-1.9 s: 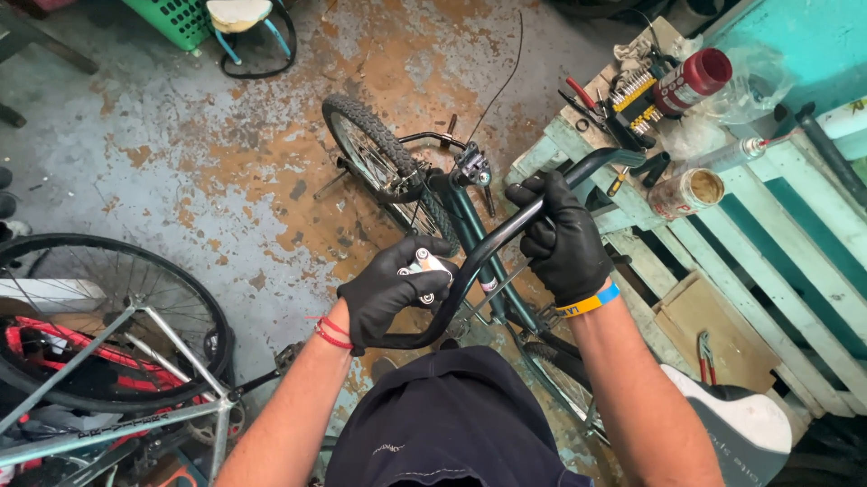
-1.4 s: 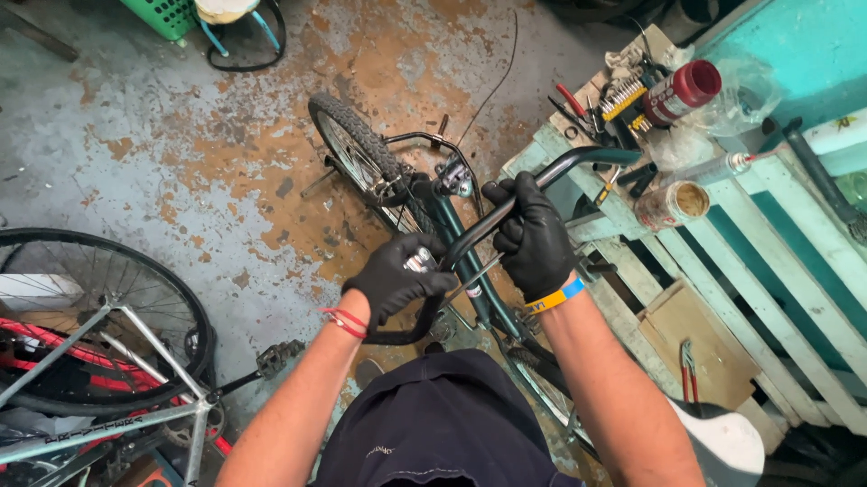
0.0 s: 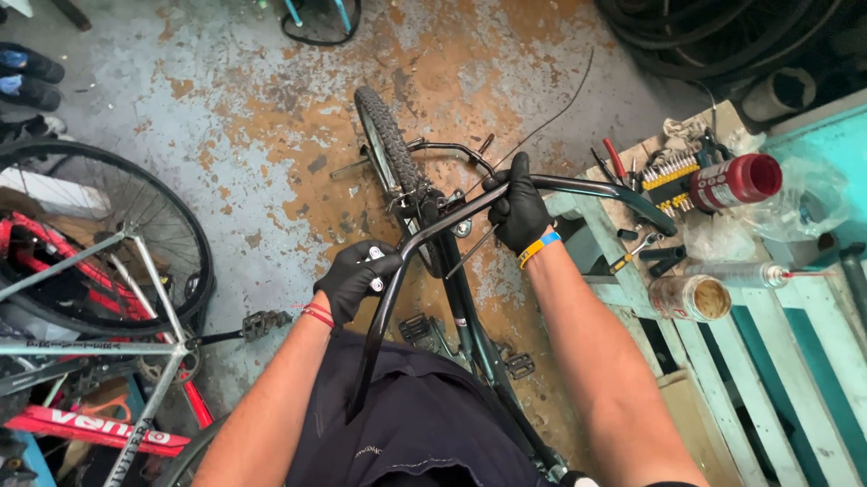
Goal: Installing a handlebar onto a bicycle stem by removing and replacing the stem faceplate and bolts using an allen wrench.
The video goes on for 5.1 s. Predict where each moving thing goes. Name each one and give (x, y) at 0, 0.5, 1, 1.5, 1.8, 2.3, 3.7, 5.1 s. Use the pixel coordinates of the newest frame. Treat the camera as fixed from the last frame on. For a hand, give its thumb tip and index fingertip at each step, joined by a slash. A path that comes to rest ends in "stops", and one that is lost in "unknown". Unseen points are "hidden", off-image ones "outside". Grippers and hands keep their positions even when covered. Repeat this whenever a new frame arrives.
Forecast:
black handlebar: (442, 225) (448, 212) (462, 206) stops
silver stem faceplate with bolts: (375, 268) (423, 222) (453, 217) (457, 219) stops
left hand: (403, 258)/(394, 251) (432, 208)/(436, 194) (461, 206)/(452, 184) (460, 200)/(464, 191) (465, 206)/(465, 190) (473, 204)/(465, 186) (464, 206)/(464, 193) (460, 199)/(457, 192)

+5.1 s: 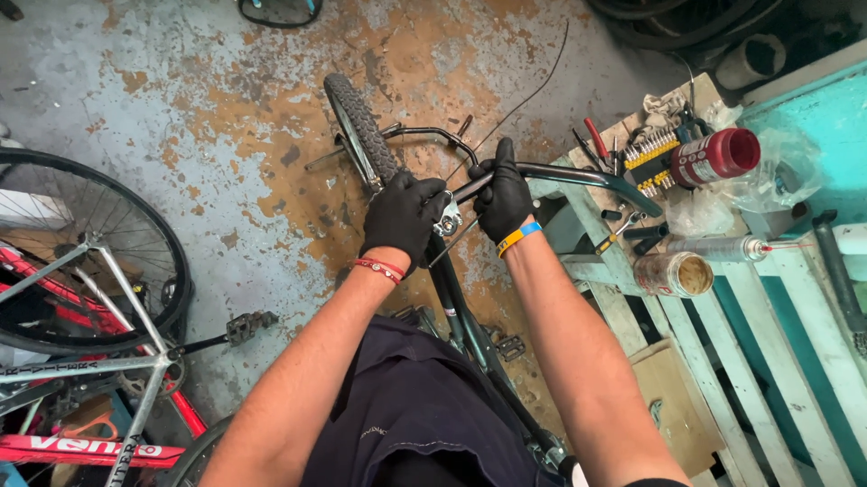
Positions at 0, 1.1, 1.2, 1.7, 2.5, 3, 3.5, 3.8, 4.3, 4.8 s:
long allen wrench: (452, 242) (454, 248) (454, 249) (453, 249) (454, 247) (453, 245) (454, 248) (455, 248) (458, 250) (495, 271)
left hand: (446, 197)/(442, 188) (442, 203)/(434, 197) (442, 202)/(435, 196) (444, 215)/(436, 207) (445, 228)/(434, 207) (450, 231)/(437, 199) (454, 233)/(438, 197) (461, 237)/(437, 197) (455, 229)/(437, 201) (454, 230)/(432, 206)
right hand: (504, 140)/(485, 166) (502, 141)/(486, 168) (502, 141)/(485, 168) (500, 140)/(486, 166) (498, 141)/(483, 169) (498, 144)/(482, 168) (500, 143)/(484, 169) (501, 139)/(486, 165) (501, 140)/(486, 169) (523, 163)/(496, 186)

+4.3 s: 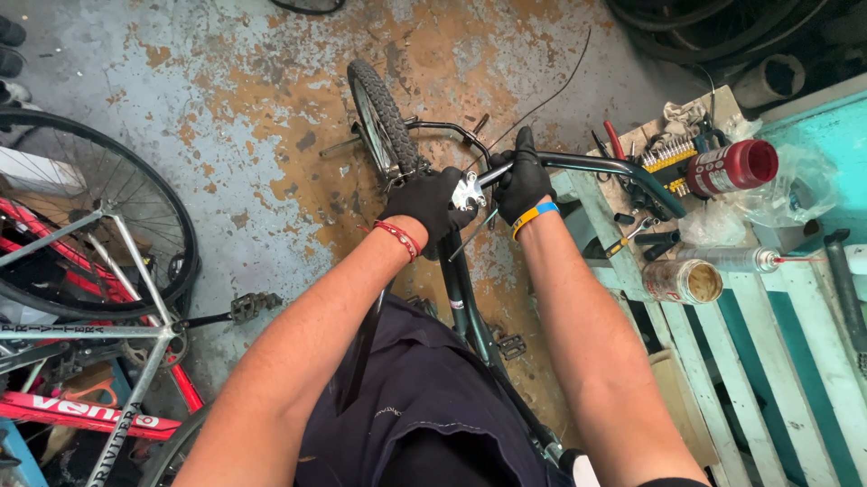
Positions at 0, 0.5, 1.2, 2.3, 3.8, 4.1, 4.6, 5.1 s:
long allen wrench: (473, 235) (510, 257) (497, 340) (502, 179) (501, 186) (499, 185) (501, 176) (496, 183)
right hand: (524, 129)/(506, 157) (546, 151)/(516, 174) (496, 280)/(479, 276) (570, 145)/(582, 128) (545, 169)/(518, 179) (547, 145)/(523, 144) (551, 146)/(540, 157) (528, 167)/(511, 163)

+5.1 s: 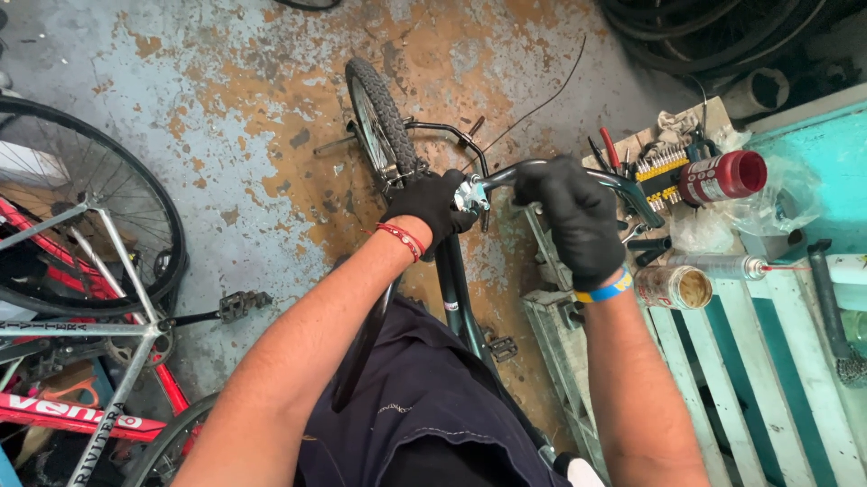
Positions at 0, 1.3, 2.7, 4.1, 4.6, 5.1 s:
right hand: (537, 171)/(519, 166) (562, 152)/(532, 135) (575, 151)/(545, 144) (553, 150)/(520, 179) (514, 158)/(517, 167) (547, 178)/(531, 136)

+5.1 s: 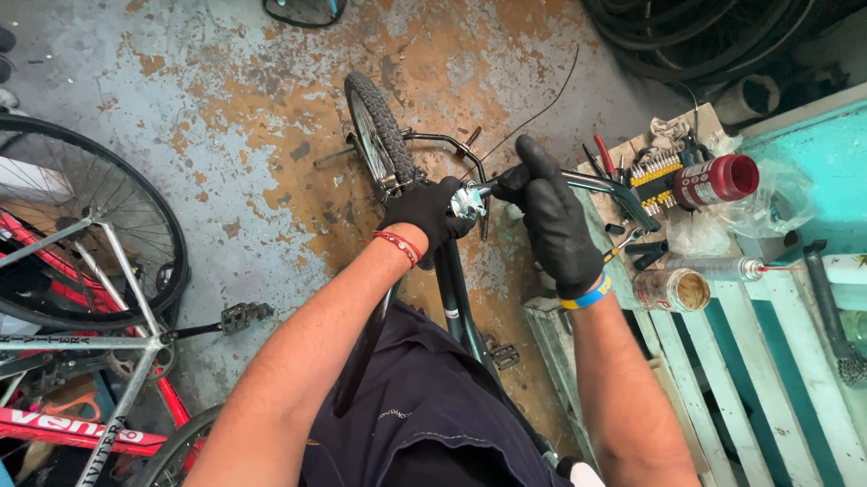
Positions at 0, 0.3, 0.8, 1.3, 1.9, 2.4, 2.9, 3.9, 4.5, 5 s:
long allen wrench: (497, 191) (494, 193) (490, 195) (494, 192) (497, 194) (482, 206) (474, 204) (475, 202) (477, 198) (471, 196)
right hand: (540, 182)/(524, 142) (501, 183)/(506, 194) (516, 180)/(494, 176) (546, 178)/(516, 162) (533, 154)/(501, 165) (539, 182)/(503, 198) (521, 186)/(496, 199) (536, 170)/(514, 180) (507, 181)/(488, 163) (485, 181)/(457, 181)

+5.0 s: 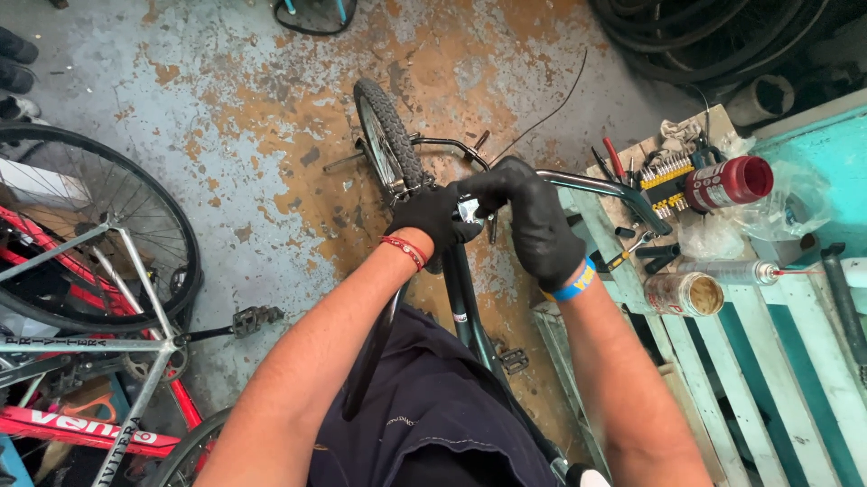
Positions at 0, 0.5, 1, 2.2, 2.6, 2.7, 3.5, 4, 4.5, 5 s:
long allen wrench: (478, 199) (487, 206) (485, 201) (518, 282) (498, 412) outside outside outside stops
left hand: (477, 227)/(461, 198) (478, 230)/(465, 198) (480, 228)/(469, 199) (439, 275)/(447, 217) (455, 425)/(466, 402) (450, 445)/(473, 417) (491, 445)/(508, 425) (463, 245)/(453, 262) (465, 305)/(480, 310) (362, 387)/(391, 385)
right hand: (492, 184)/(465, 185) (559, 170)/(495, 175) (522, 176)/(503, 170) (594, 280)/(592, 268) (545, 455)/(528, 437) outside outside (498, 445)/(501, 396) (431, 385)/(479, 322) (609, 421)/(591, 436)

